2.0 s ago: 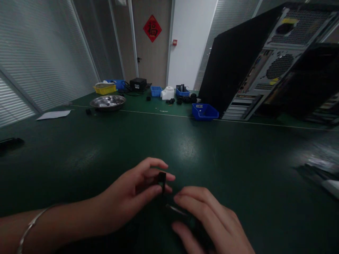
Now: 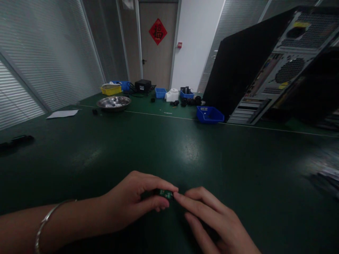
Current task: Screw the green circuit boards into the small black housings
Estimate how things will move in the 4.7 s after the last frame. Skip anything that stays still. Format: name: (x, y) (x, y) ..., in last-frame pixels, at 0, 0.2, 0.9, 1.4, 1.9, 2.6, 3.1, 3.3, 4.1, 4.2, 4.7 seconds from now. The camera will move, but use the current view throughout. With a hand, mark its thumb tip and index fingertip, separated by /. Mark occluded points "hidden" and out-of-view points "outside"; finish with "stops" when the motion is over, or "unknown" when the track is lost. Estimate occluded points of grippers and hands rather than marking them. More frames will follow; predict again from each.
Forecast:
green-handled screwdriver: (197, 216) (198, 217) (198, 220) (198, 218) (195, 210) (188, 221) (192, 213) (193, 211) (194, 215) stops
small black housing: (165, 193) (165, 194) (165, 195) (165, 194) (166, 191) (162, 201) (165, 190) (166, 190) (169, 198) stops
small green circuit board: (166, 194) (166, 194) (166, 196) (166, 195) (167, 193) (162, 201) (165, 190) (165, 190) (168, 197) stops
left hand: (168, 203)/(179, 192) (168, 202)/(180, 192) (169, 205)/(180, 193) (170, 204)/(181, 196) (169, 202)/(175, 179) (168, 215)/(186, 181) (166, 200)/(179, 188) (165, 199)/(179, 189) (165, 200)/(180, 195) (166, 200)/(179, 194) (168, 203)/(180, 197)
right hand: (189, 217)/(170, 196) (189, 216)/(170, 195) (189, 218)/(169, 196) (187, 218)/(167, 200) (193, 218)/(176, 198) (186, 228)/(166, 202) (189, 219)/(172, 202) (190, 217)/(173, 200) (190, 219)/(172, 203) stops

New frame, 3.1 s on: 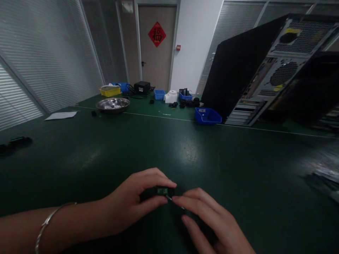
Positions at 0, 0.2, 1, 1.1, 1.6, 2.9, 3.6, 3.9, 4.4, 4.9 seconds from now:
green-handled screwdriver: (190, 213) (190, 212) (191, 215) (191, 215) (191, 215) (194, 204) (187, 234) (193, 215) (202, 202) (206, 194)
small black housing: (163, 191) (164, 190) (167, 199) (166, 198) (167, 199) hidden hidden hidden hidden hidden
small green circuit board: (163, 191) (163, 190) (166, 197) (166, 197) (166, 197) hidden hidden hidden hidden hidden
small black housing: hidden hidden hidden hidden hidden hidden (159, 212) (163, 214) (167, 241) (167, 244)
small green circuit board: hidden hidden hidden hidden hidden (175, 240) (175, 240) (179, 223) (183, 215) (189, 206)
left hand: (164, 200)/(177, 189) (163, 199)/(177, 190) (163, 200)/(178, 195) (164, 200)/(177, 194) (166, 204)/(177, 198) outside/(181, 222) outside/(172, 210) outside/(172, 206) outside/(190, 232) outside/(189, 228)
right hand: (186, 220)/(170, 202) (187, 217)/(171, 200) (187, 219)/(170, 203) (187, 219)/(170, 202) (187, 219)/(170, 204) (191, 214)/(179, 195) (183, 249)/(178, 240) (189, 235)/(181, 220) (188, 219)/(187, 206) (190, 200)/(193, 189)

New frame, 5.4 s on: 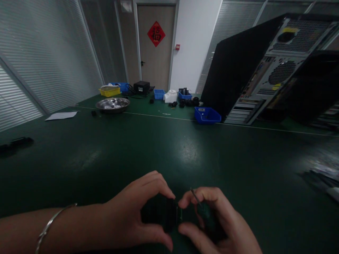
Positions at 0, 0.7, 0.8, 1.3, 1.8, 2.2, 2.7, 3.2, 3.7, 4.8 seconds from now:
green-handled screwdriver: (203, 209) (205, 212) (204, 211) (196, 221) (203, 212) (200, 215) (193, 214) (195, 219) (193, 223) (195, 216)
small black housing: (170, 215) (172, 212) (173, 211) (175, 212) (139, 138) (136, 137) (171, 201) (171, 204) (172, 202) (142, 142)
small green circuit board: (179, 214) (181, 214) (174, 201) (151, 161) (138, 138) (135, 137) (172, 206) hidden hidden hidden
left hand: (168, 252)/(175, 204) (178, 251)/(180, 202) (180, 245)/(181, 201) (182, 224)/(183, 204) (142, 141)/(146, 136) (140, 139)/(143, 136) (177, 218)/(175, 199) (179, 228)/(172, 202) (180, 224)/(175, 202) (143, 142)/(147, 134)
right hand: (184, 224)/(190, 205) (182, 222)/(191, 204) (183, 222)/(191, 207) (180, 227)/(185, 221) (194, 214)/(196, 212) (191, 216)/(192, 216) (181, 225)/(174, 208) (180, 226)/(177, 216) (179, 221)/(173, 210) (187, 220)/(176, 213)

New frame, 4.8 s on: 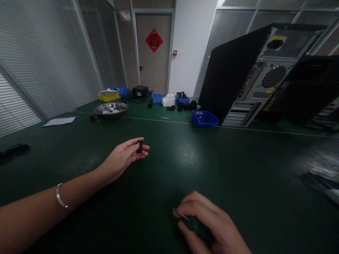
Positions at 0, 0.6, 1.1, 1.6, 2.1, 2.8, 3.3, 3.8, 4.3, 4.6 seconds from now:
green-handled screwdriver: (193, 223) (192, 224) (192, 224) (194, 207) (186, 206) (186, 211) (185, 214) (186, 217) stops
small black housing: (140, 147) (137, 145) (126, 137) (157, 178) (160, 193) (161, 198) (161, 203) stops
small green circuit board: hidden hidden hidden (156, 179) (161, 193) (161, 198) (161, 204) stops
left hand: (140, 147)/(145, 139) (138, 143)/(143, 136) (127, 138)/(133, 129) (160, 185)/(170, 170) (159, 200)/(173, 191) (161, 209)/(173, 197) (159, 209)/(173, 198) (163, 214)/(174, 202) stops
right hand: (184, 227)/(173, 220) (184, 228)/(174, 223) (184, 227)/(173, 224) (189, 214)/(181, 197) (186, 214)/(172, 198) (185, 219)/(168, 200) (185, 221)/(167, 201) (185, 222)/(166, 204) stops

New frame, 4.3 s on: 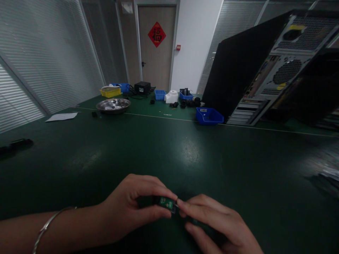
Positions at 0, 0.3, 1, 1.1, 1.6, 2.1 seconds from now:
green-handled screwdriver: (193, 220) (193, 221) (195, 212) (196, 211) (196, 213) (193, 218)
small black housing: (166, 203) (166, 202) (167, 188) (169, 188) (169, 199) (164, 195)
small green circuit board: (167, 203) (167, 202) (168, 188) (169, 188) (169, 198) (164, 195)
left hand: (171, 216)/(182, 203) (171, 218)/(183, 204) (169, 199)/(181, 181) (165, 198)/(179, 177) (171, 223)/(183, 182) (171, 210)/(174, 196)
right hand: (192, 226)/(173, 207) (191, 227)/(173, 207) (193, 224)/(180, 198) (194, 221)/(182, 194) (192, 222)/(180, 202) (191, 225)/(173, 210)

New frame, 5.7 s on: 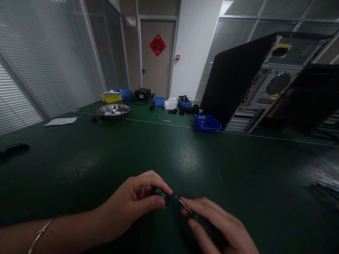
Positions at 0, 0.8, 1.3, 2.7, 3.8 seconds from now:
green-handled screwdriver: (195, 215) (196, 218) (194, 230) (200, 232) (203, 215)
small black housing: hidden hidden (169, 237) (174, 241) (142, 151)
small green circuit board: hidden hidden (178, 248) (180, 251) (142, 151)
left hand: (167, 205)/(173, 195) outside/(176, 236) outside/(173, 227) outside/(196, 229) (143, 152)/(147, 146)
right hand: (191, 222)/(178, 202) (195, 225)/(183, 208) (192, 246)/(182, 237) (187, 241)/(186, 235) (196, 221)/(189, 212)

